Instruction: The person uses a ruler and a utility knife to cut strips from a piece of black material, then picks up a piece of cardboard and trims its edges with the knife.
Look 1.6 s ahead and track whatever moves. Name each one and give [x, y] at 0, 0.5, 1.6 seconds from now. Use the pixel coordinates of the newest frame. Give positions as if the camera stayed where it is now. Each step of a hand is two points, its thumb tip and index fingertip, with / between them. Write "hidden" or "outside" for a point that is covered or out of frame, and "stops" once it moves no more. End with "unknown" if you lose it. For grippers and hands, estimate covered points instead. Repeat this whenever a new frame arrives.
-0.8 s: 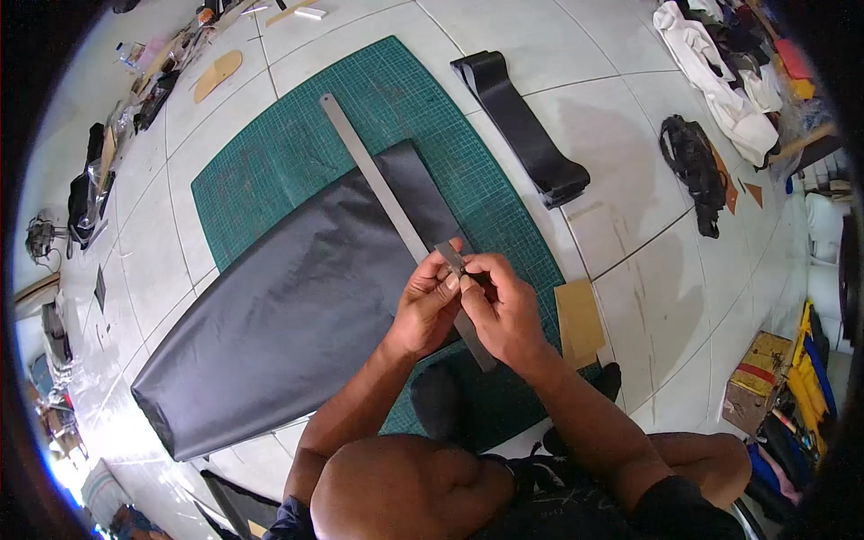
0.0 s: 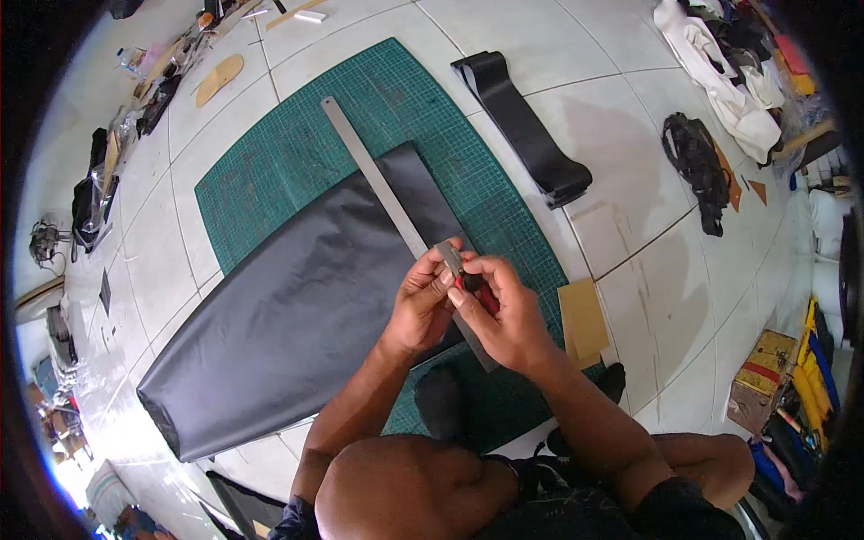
red utility knife: [467, 281] [469, 283] [565, 287]
left hand: [447, 272]/[459, 241] [448, 275]/[460, 248] [425, 262]/[435, 256]
right hand: [462, 292]/[465, 272] [454, 296]/[472, 271] [546, 258]/[554, 256]

